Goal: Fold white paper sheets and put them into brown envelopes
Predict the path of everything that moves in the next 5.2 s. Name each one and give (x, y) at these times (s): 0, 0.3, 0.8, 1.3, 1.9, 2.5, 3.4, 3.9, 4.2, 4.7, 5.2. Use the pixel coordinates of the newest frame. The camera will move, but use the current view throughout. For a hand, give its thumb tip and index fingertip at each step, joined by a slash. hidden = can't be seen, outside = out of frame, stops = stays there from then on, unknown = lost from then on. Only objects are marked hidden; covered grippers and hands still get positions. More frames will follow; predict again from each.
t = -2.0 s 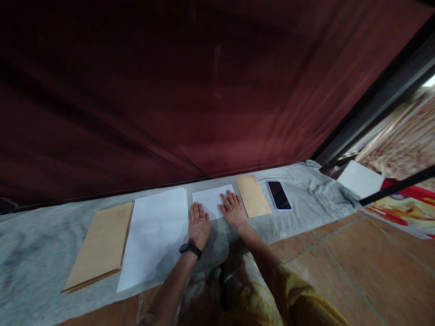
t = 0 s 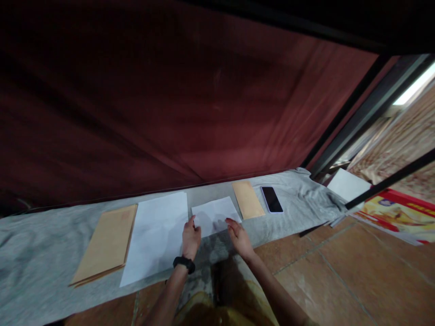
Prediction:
left hand: (197, 228)/(195, 216) (211, 232)/(213, 221) (220, 221)/(219, 212) (216, 214)/(217, 204) (216, 230)/(221, 220) (221, 221)/(219, 208) (221, 243)/(222, 232) (220, 243)/(223, 231) (220, 243)/(223, 231) (220, 242)/(223, 231) (218, 237)/(222, 228)
right hand: (228, 228)/(223, 224) (221, 237)/(216, 227) (221, 238)/(216, 228) (222, 237)/(216, 227) (224, 240)/(217, 233) (225, 240)/(217, 232) (217, 223)/(210, 220) (214, 215)/(208, 209) (213, 217)/(208, 210) (215, 216)/(211, 208) (222, 224)/(219, 215)

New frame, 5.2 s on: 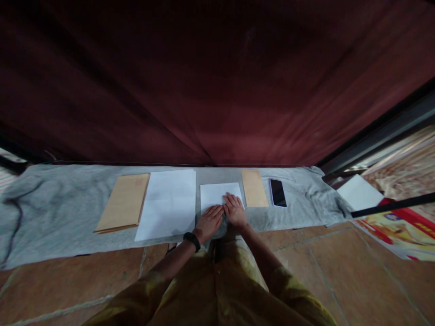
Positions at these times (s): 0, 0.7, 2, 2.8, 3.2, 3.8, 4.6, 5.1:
folded white paper: (222, 197) (221, 198) (221, 198) (227, 182) (222, 206) (220, 202) stops
left hand: (220, 218)/(225, 210) (216, 205)/(216, 194) (204, 202)/(205, 200) (218, 193)/(223, 191) (218, 223)/(222, 223) (206, 209)/(205, 199) stops
right hand: (225, 207)/(223, 198) (226, 206)/(225, 196) (226, 206)/(225, 196) (240, 201)/(242, 190) (238, 222)/(232, 208) (233, 210)/(233, 209) (234, 208)/(235, 203) (234, 206)/(235, 199)

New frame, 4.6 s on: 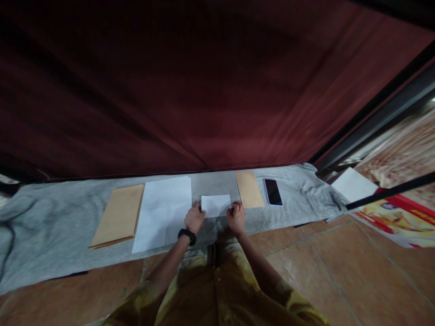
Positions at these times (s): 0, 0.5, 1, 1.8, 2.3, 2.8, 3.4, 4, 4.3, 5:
folded white paper: (216, 206) (217, 204) (217, 195) (217, 199) stops
left hand: (203, 212)/(200, 206) (204, 212)/(202, 207) (205, 203)/(202, 197) (205, 206)/(201, 199) (211, 208)/(213, 202) (220, 223)/(217, 209) (213, 213)/(210, 201) (217, 214)/(216, 202) (218, 220)/(216, 207) (218, 221)/(215, 207)

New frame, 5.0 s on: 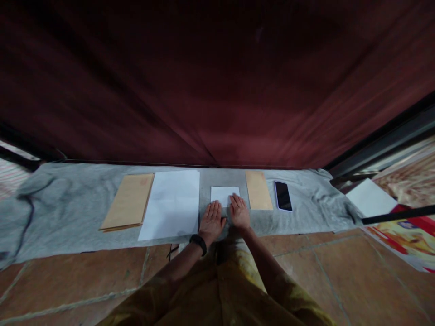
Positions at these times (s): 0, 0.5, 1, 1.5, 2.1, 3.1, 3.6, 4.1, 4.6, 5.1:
brown envelope: (130, 200) (130, 200) (130, 200) (130, 200) (130, 200) (131, 199) (124, 200) (119, 208) (156, 209) (158, 207)
left hand: (224, 219)/(222, 204) (222, 221)/(217, 206) (219, 220)/(216, 206) (221, 213)/(216, 201) (219, 216)/(220, 204) (131, 214)/(109, 212) (111, 214)/(106, 218) (149, 215)/(145, 215) (177, 218)/(174, 219) (208, 222)/(211, 216)
right hand: (231, 206)/(229, 197) (230, 207)/(228, 198) (224, 201)/(222, 192) (233, 201)/(233, 191) (233, 201)/(233, 191) (223, 210)/(221, 200) stops

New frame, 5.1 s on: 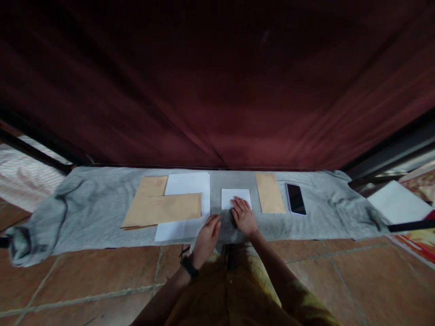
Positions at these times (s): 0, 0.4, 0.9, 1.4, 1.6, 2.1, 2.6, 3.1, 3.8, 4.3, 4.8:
left hand: (220, 223)/(222, 218) (236, 221)/(232, 209) (232, 211)/(233, 199) (235, 204)/(231, 193) (235, 205)/(231, 194) (236, 222)/(236, 210) stops
right hand: (234, 211)/(231, 202) (238, 210)/(235, 201) (242, 211)/(241, 202) stops

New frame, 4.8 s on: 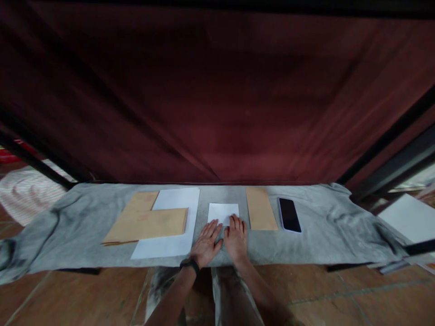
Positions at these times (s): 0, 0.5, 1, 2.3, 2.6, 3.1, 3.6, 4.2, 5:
left hand: (219, 241)/(222, 225) (219, 242)/(222, 226) (220, 241)/(222, 226) (222, 229)/(220, 215) (224, 232)/(218, 215) (223, 232)/(217, 218) (220, 233)/(220, 218) (219, 233)/(219, 218) (221, 221)/(217, 208)
right hand: (229, 228)/(229, 217) (229, 228)/(229, 217) (229, 228)/(229, 217) (227, 220)/(225, 211) (229, 221)/(228, 211) (232, 221)/(231, 212) (231, 222)/(230, 211) (229, 220)/(227, 210) (233, 225)/(233, 216)

